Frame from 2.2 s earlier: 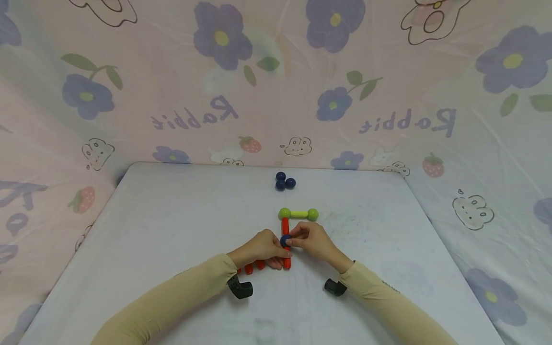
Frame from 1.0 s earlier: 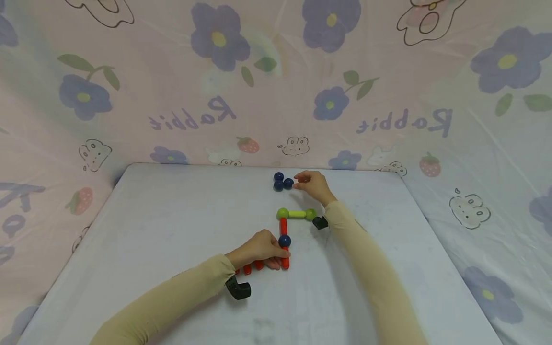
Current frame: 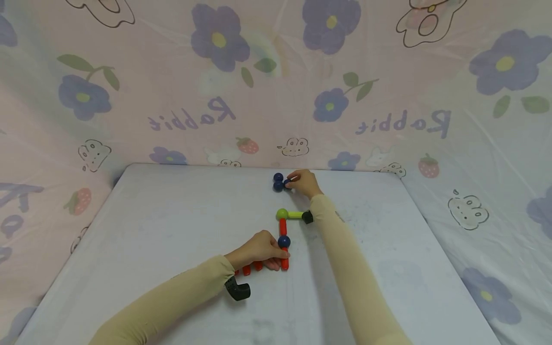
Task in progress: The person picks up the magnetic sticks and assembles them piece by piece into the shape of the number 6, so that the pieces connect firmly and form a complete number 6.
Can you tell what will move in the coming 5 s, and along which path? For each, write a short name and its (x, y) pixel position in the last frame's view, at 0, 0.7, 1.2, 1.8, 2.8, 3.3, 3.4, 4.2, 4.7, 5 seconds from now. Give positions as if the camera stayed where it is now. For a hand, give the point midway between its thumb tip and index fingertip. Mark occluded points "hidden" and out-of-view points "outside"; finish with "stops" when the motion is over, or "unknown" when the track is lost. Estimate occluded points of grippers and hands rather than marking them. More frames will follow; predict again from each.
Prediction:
dark blue magnetic ball: (287, 184) (290, 182) (299, 195) (300, 238) (288, 278) stops
right hand: (289, 182) (292, 181) (300, 194) (303, 240) (291, 280) stops

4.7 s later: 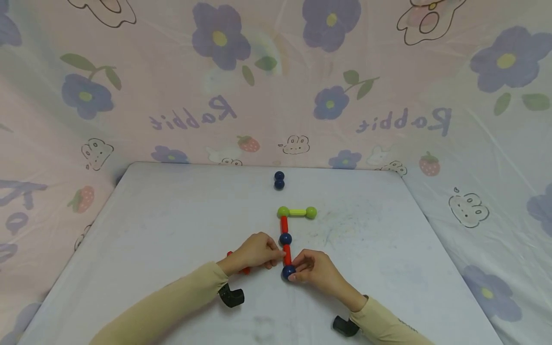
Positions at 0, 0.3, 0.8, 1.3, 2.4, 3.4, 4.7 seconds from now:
red magnetic stick: (253, 260) (253, 260) (253, 260) (253, 260) (249, 255) (246, 257) (268, 229)
left hand: (284, 260) (285, 267) (289, 275) stops
right hand: (293, 275) (294, 274) (295, 252) (265, 241) (245, 252) (247, 255) (269, 230)

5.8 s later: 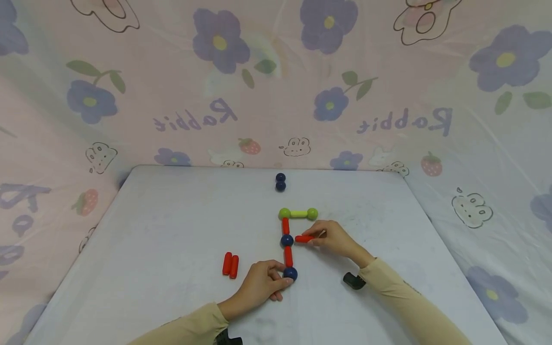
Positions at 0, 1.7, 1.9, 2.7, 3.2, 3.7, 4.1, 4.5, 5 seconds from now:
right hand: (309, 241) (306, 243) (306, 240) (259, 232) (227, 243) (221, 259) stops

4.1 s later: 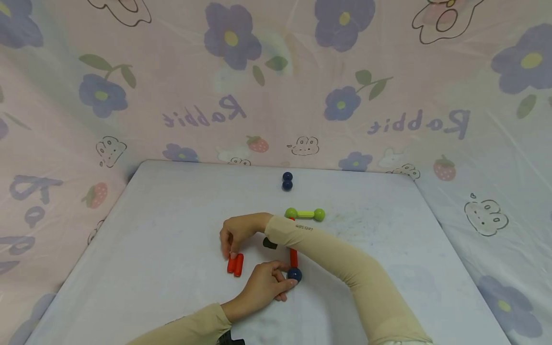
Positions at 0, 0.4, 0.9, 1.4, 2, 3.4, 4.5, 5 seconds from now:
red magnetic stick: (232, 263) (230, 261) (229, 259) (229, 248) (248, 226) (315, 271) (312, 275) (312, 276)
left hand: (297, 279) (298, 279) (297, 279) (297, 280) (298, 279) (298, 281) (298, 278) (298, 253)
right hand: (230, 260) (232, 258) (230, 258) (232, 247) (251, 226) (320, 275) (316, 279) (320, 238)

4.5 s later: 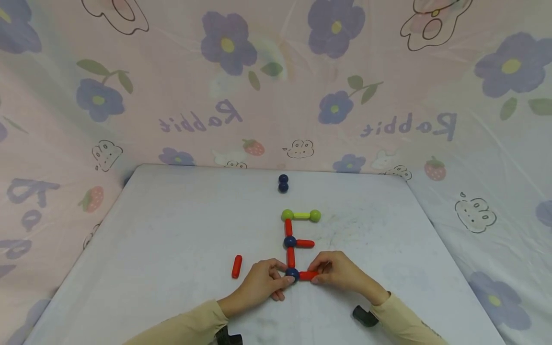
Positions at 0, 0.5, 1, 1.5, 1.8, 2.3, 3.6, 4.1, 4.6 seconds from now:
dark blue magnetic ball: (283, 188) (283, 188) (283, 188) (284, 188) (283, 188) (284, 187) (302, 193) (319, 217) (322, 238)
left hand: (294, 278) (295, 254) (305, 243) stops
right hand: (313, 279) (316, 238) (298, 192) (287, 181) (285, 184) (285, 185) (305, 191) (322, 216) (326, 237)

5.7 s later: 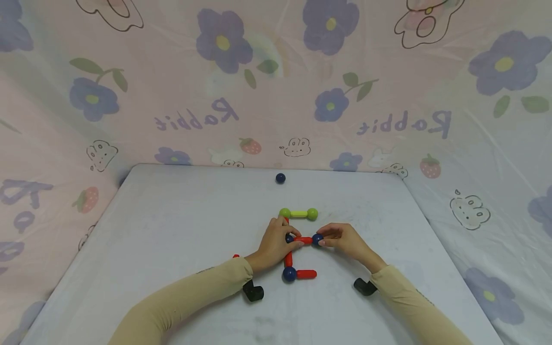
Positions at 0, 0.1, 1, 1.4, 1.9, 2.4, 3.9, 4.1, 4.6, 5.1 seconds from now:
red magnetic stick: (236, 256) (236, 256) (236, 256) (236, 256) (236, 256) (236, 256) (233, 260) (233, 260) (232, 251) (255, 224)
left hand: (304, 242) (304, 241) (302, 274) stops
right hand: (321, 240) (321, 240) (321, 237) (304, 227) (267, 225) (240, 243) (233, 267) (233, 267) (233, 257) (257, 231)

